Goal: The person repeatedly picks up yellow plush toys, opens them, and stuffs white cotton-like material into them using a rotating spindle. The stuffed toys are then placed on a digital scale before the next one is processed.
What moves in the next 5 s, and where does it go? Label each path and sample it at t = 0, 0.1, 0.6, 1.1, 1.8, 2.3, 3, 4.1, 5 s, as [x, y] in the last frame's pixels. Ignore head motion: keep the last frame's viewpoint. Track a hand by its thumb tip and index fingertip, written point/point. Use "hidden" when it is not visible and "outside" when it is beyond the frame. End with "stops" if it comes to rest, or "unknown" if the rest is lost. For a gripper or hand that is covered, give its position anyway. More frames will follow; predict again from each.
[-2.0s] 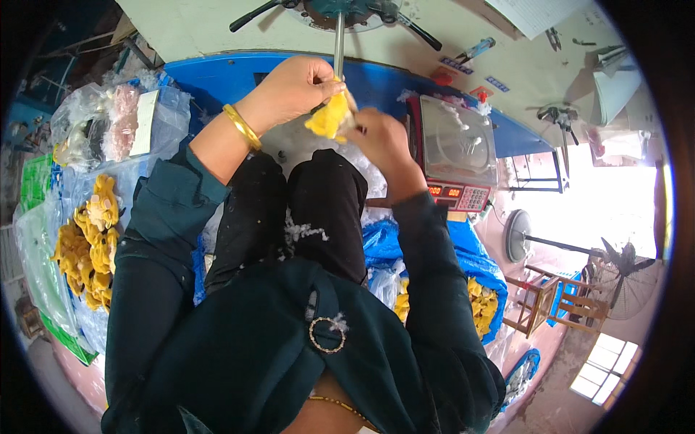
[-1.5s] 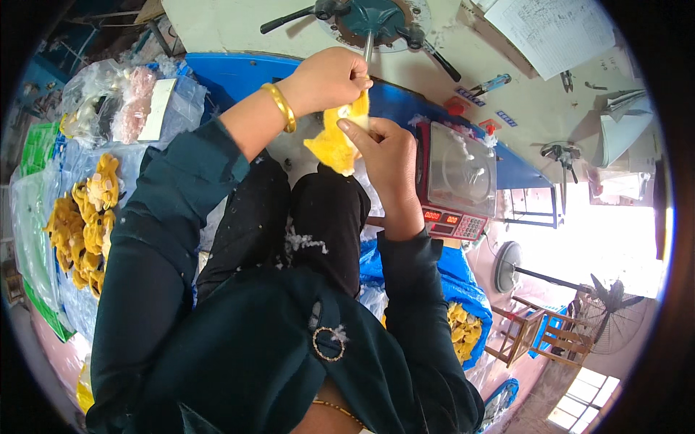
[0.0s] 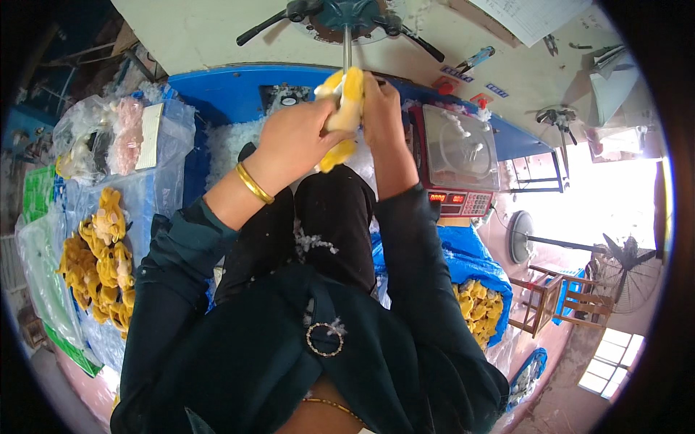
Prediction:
yellow plush toy: [342, 114] [339, 124] [337, 161] [339, 99] [340, 78] [334, 80] [329, 100] [344, 129] [451, 162]
left hand: [345, 137]/[328, 115] [336, 146]/[324, 124] [335, 164]/[309, 143] [341, 133]/[329, 121] [358, 97]/[361, 107] [342, 97]/[338, 101] [324, 103]/[320, 100] [354, 112]/[357, 108] [310, 162]/[324, 173]
right hand: [364, 71]/[352, 83] [366, 85]/[350, 94] [357, 119]/[338, 120] [343, 81]/[335, 74] [347, 47]/[342, 49] [348, 55]/[336, 60] [360, 76]/[346, 74] [344, 87]/[328, 90] [475, 165]/[466, 176]

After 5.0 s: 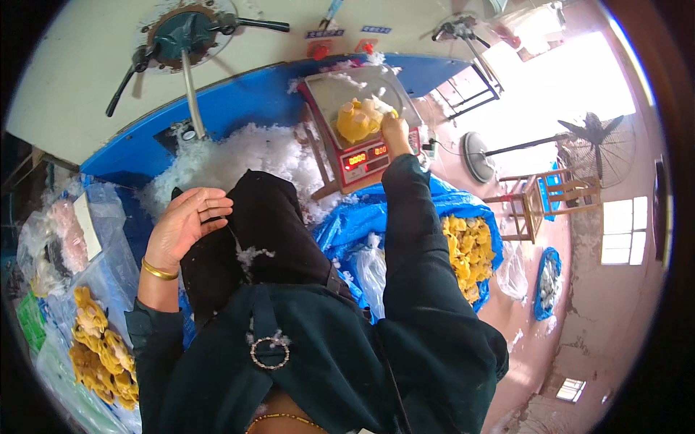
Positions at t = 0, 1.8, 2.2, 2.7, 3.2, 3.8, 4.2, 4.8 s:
yellow plush toy: [363, 118] [216, 102] hidden hidden hidden hidden hidden hidden
yellow plush toy: [89, 317] [89, 317] [88, 320] [71, 292] [182, 242] [216, 225] [210, 174] [190, 131]
left hand: [201, 190]/[222, 192] [221, 155]/[219, 138] [91, 304]/[80, 311] [57, 300]/[59, 284] [100, 251]/[139, 214] [217, 223]/[219, 206] [211, 183]/[205, 168] [185, 106]/[179, 101]
right hand: [388, 110]/[384, 125] [243, 128]/[242, 116] [443, 201]/[456, 194] [281, 185]/[279, 178] [201, 194]/[187, 190] [237, 215]/[231, 199] [242, 152]/[245, 147] [211, 143]/[225, 136]

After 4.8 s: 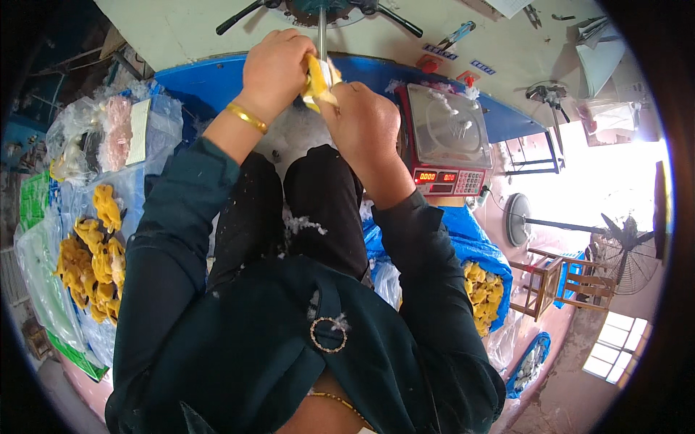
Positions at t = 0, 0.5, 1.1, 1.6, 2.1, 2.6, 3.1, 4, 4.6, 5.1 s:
yellow plush toy: [320, 84] [303, 93] [315, 121] [308, 101] [304, 104] [315, 81] [303, 114] [320, 65] [323, 56] [319, 60]
left hand: [307, 60]/[303, 53] [332, 51]/[318, 54] [334, 90]/[317, 93] [335, 84]/[308, 91] [333, 81]/[306, 98] [330, 115]/[308, 94] [306, 142]/[294, 123] [321, 102]/[309, 101] [333, 85]/[335, 86] [322, 85]/[320, 88]
right hand: [321, 105]/[336, 105] [319, 109]/[325, 123] [325, 119]/[342, 116] [319, 121]/[339, 121] [320, 95]/[329, 101] [340, 44]/[330, 55] [330, 94]/[328, 97] [316, 51]/[310, 46] [330, 36]/[329, 41] [328, 45]/[320, 49]

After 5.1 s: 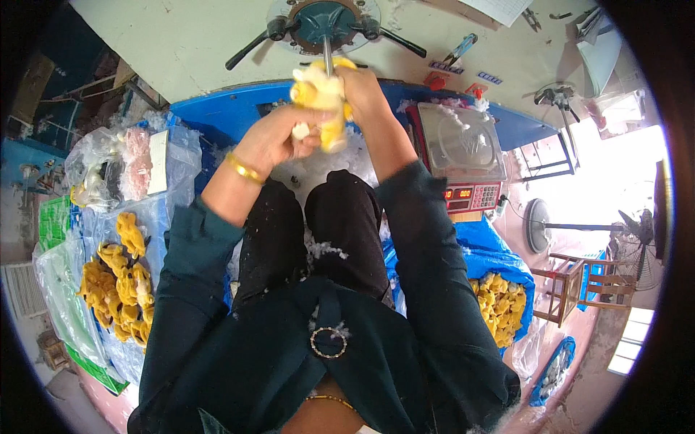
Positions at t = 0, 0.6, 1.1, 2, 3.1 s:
yellow plush toy: [321, 100] [319, 106] [317, 124] [332, 129] [454, 154]
left hand: [329, 116]/[328, 118] [310, 110]/[313, 102] [307, 126]/[314, 118] [336, 109]/[344, 105] [298, 184]/[313, 189]
right hand: [332, 72]/[325, 76] [337, 78]/[329, 81] [341, 91]/[327, 91] [320, 92]/[314, 95] [482, 155]/[478, 164]

